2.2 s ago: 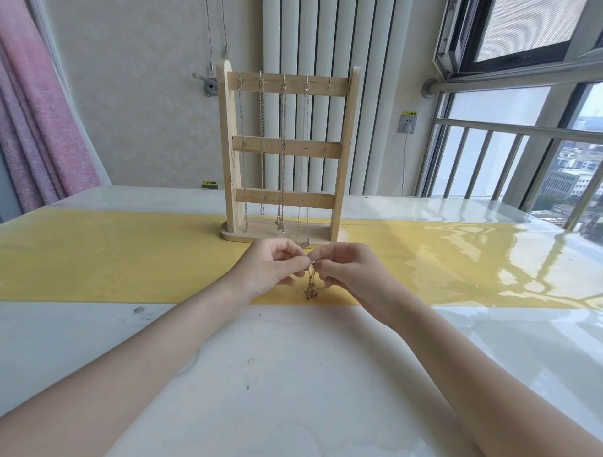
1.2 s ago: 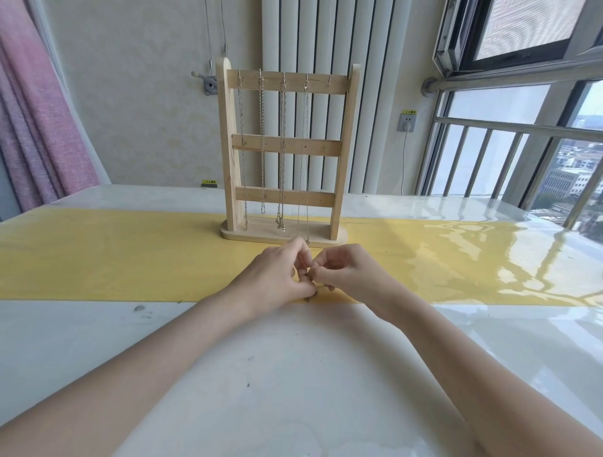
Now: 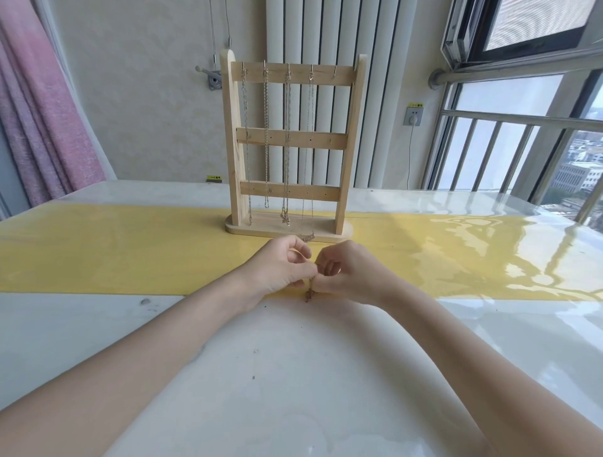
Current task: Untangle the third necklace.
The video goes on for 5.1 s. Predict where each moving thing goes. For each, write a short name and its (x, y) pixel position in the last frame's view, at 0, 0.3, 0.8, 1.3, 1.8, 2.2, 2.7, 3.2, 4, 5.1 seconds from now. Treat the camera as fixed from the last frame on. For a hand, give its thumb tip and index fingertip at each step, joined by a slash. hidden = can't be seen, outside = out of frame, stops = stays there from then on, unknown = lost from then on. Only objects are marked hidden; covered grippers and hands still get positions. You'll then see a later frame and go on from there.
thin gold necklace with charms: (310, 286) (316, 274) (302, 277) (299, 283) (295, 284) (297, 277) (279, 277) (282, 271) (305, 267) (304, 267)
left hand: (314, 268)/(312, 257) (317, 259)/(314, 250) (300, 260)/(305, 270) (288, 266)/(292, 270) (289, 264)/(290, 261) (289, 255)/(286, 251) (285, 242)/(280, 235) (277, 231)/(273, 227) (290, 262)/(297, 260) (307, 271)/(297, 264)
right hand: (311, 281)/(318, 285) (319, 257)/(325, 268) (300, 263)/(305, 267) (297, 269)/(304, 254) (290, 268)/(288, 263) (298, 255)/(298, 253) (292, 275)/(284, 272) (287, 270)/(286, 278) (312, 239)/(309, 248) (315, 239)/(317, 247)

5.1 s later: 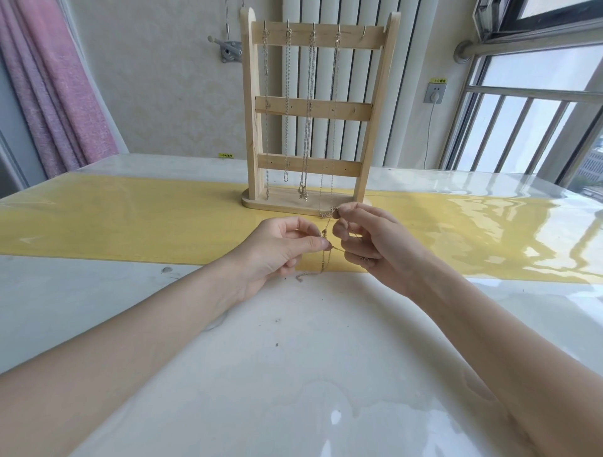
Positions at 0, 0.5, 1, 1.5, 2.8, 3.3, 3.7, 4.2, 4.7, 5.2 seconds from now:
thin gold necklace with charms: (326, 239) (321, 253) (318, 257) (320, 259) (322, 244) (319, 249) (319, 247) (321, 242) (323, 243) (325, 244)
left hand: (328, 244)/(318, 237) (325, 243)/(317, 235) (322, 249)/(307, 241) (323, 242)/(309, 232) (320, 235)/(309, 228) (316, 235)/(313, 227) (316, 233)/(311, 224) (313, 235)/(313, 223) (312, 249)/(311, 234) (323, 249)/(321, 248)
right hand: (338, 212)/(340, 219) (330, 248)/(332, 231) (318, 257)/(315, 234) (323, 254)/(320, 231) (345, 221)/(343, 211) (329, 226)/(334, 214) (325, 236)/(321, 243) (343, 228)/(342, 229) (337, 228)/(341, 223) (333, 225)/(338, 226)

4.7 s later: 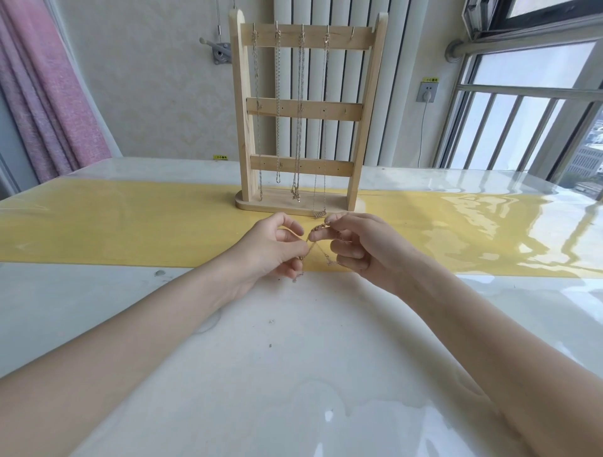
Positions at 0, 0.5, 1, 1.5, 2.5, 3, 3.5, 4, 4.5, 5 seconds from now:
thin gold necklace with charms: (316, 243) (318, 245) (319, 241) (319, 242) (323, 239) (319, 236) (323, 237) (320, 239) (321, 231) (327, 234)
left hand: (305, 250)/(304, 235) (316, 249)/(314, 248) (310, 246)/(311, 246) (303, 229)/(302, 228) (301, 233)/(300, 232) (294, 230)/(300, 230) (304, 230)/(298, 222) (321, 237)/(321, 237) (295, 222)/(296, 225) (310, 234)/(307, 236)
right hand: (329, 228)/(334, 223) (326, 226)/(331, 226) (332, 221)/(335, 222) (331, 225)/(336, 226) (328, 228)/(332, 224) (321, 228)/(323, 225) (328, 222)/(332, 220) (327, 224)/(329, 220) (330, 220)/(333, 219) (336, 214)/(342, 211)

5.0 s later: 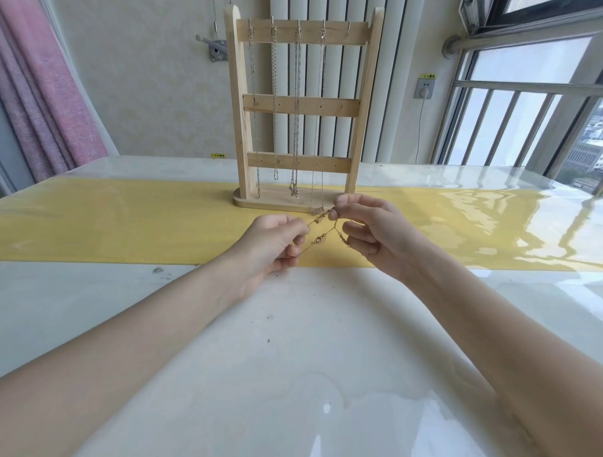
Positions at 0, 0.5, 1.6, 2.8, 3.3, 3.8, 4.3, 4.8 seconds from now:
thin gold necklace with charms: (325, 229) (316, 222) (305, 242) (314, 251) (313, 252) (319, 256) (317, 267) (312, 258)
left hand: (308, 230)/(305, 232) (284, 215)/(298, 224) (301, 195)/(311, 220) (310, 225)/(311, 226) (307, 231)/(311, 231) (324, 234)/(320, 232) (321, 243)/(318, 240) (315, 232)/(308, 226)
right hand: (334, 210)/(340, 206) (338, 215)/(336, 217) (305, 228)/(305, 236) (310, 222)/(308, 235) (310, 235)/(314, 240) (316, 236)/(318, 245) (317, 255)/(321, 263) (313, 241)/(313, 251)

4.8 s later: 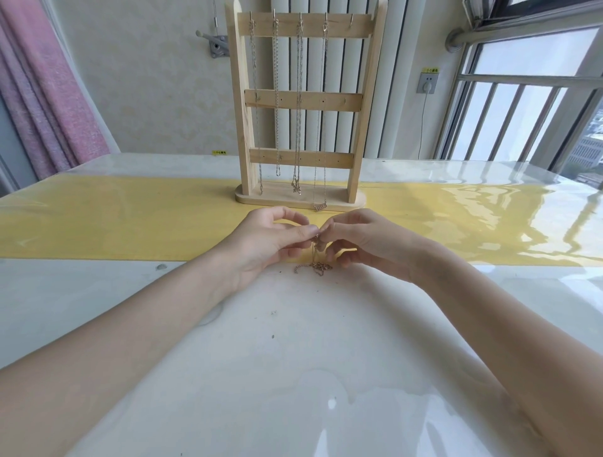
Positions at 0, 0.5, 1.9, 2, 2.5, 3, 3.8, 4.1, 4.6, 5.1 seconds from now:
thin gold necklace with charms: (316, 254) (314, 251) (309, 248) (311, 248) (316, 248) (315, 254) (329, 242) (320, 245) (321, 244) (316, 238)
left hand: (318, 228)/(312, 222) (318, 221)/(311, 220) (309, 222)/(310, 218) (308, 226)/(316, 220) (318, 222)/(318, 224) (318, 235)/(318, 246) (307, 233)/(307, 223) (324, 224)/(321, 221) (322, 226)/(321, 220) (314, 225)/(314, 222)
right hand: (316, 237)/(317, 248) (313, 238)/(319, 245) (306, 231)/(312, 235) (310, 231)/(314, 236) (317, 228)/(326, 241) (317, 242)/(329, 251) (326, 218)/(340, 217) (317, 219)/(328, 214) (320, 215)/(326, 202) (329, 207)/(335, 203)

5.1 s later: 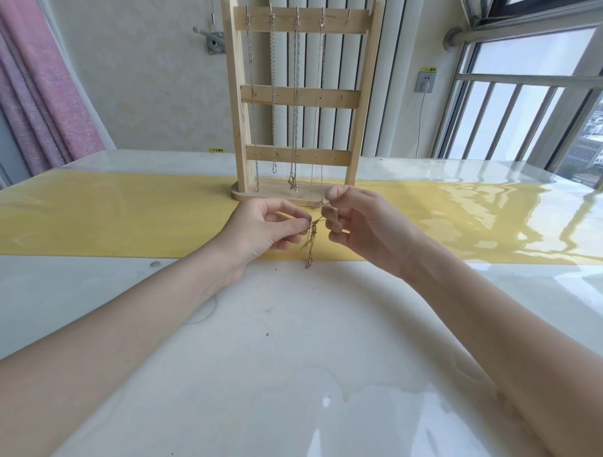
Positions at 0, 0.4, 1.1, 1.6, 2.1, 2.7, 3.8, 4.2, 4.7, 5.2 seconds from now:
left hand: (310, 222)/(310, 219) (304, 218)/(305, 218) (313, 226)/(311, 221) (303, 215)/(303, 220) (316, 221)/(310, 221) (306, 222)/(303, 223) (312, 231)/(305, 230) (309, 228)/(304, 230) (318, 236)/(314, 233) (316, 229)/(315, 236)
right hand: (325, 204)/(331, 200) (307, 234)/(313, 234) (312, 223)/(311, 237) (313, 222)/(311, 228) (312, 221)/(321, 228) (310, 232)/(326, 241) (309, 223)/(312, 234) (313, 220)/(315, 237) (315, 220)/(318, 231) (314, 216)/(324, 233)

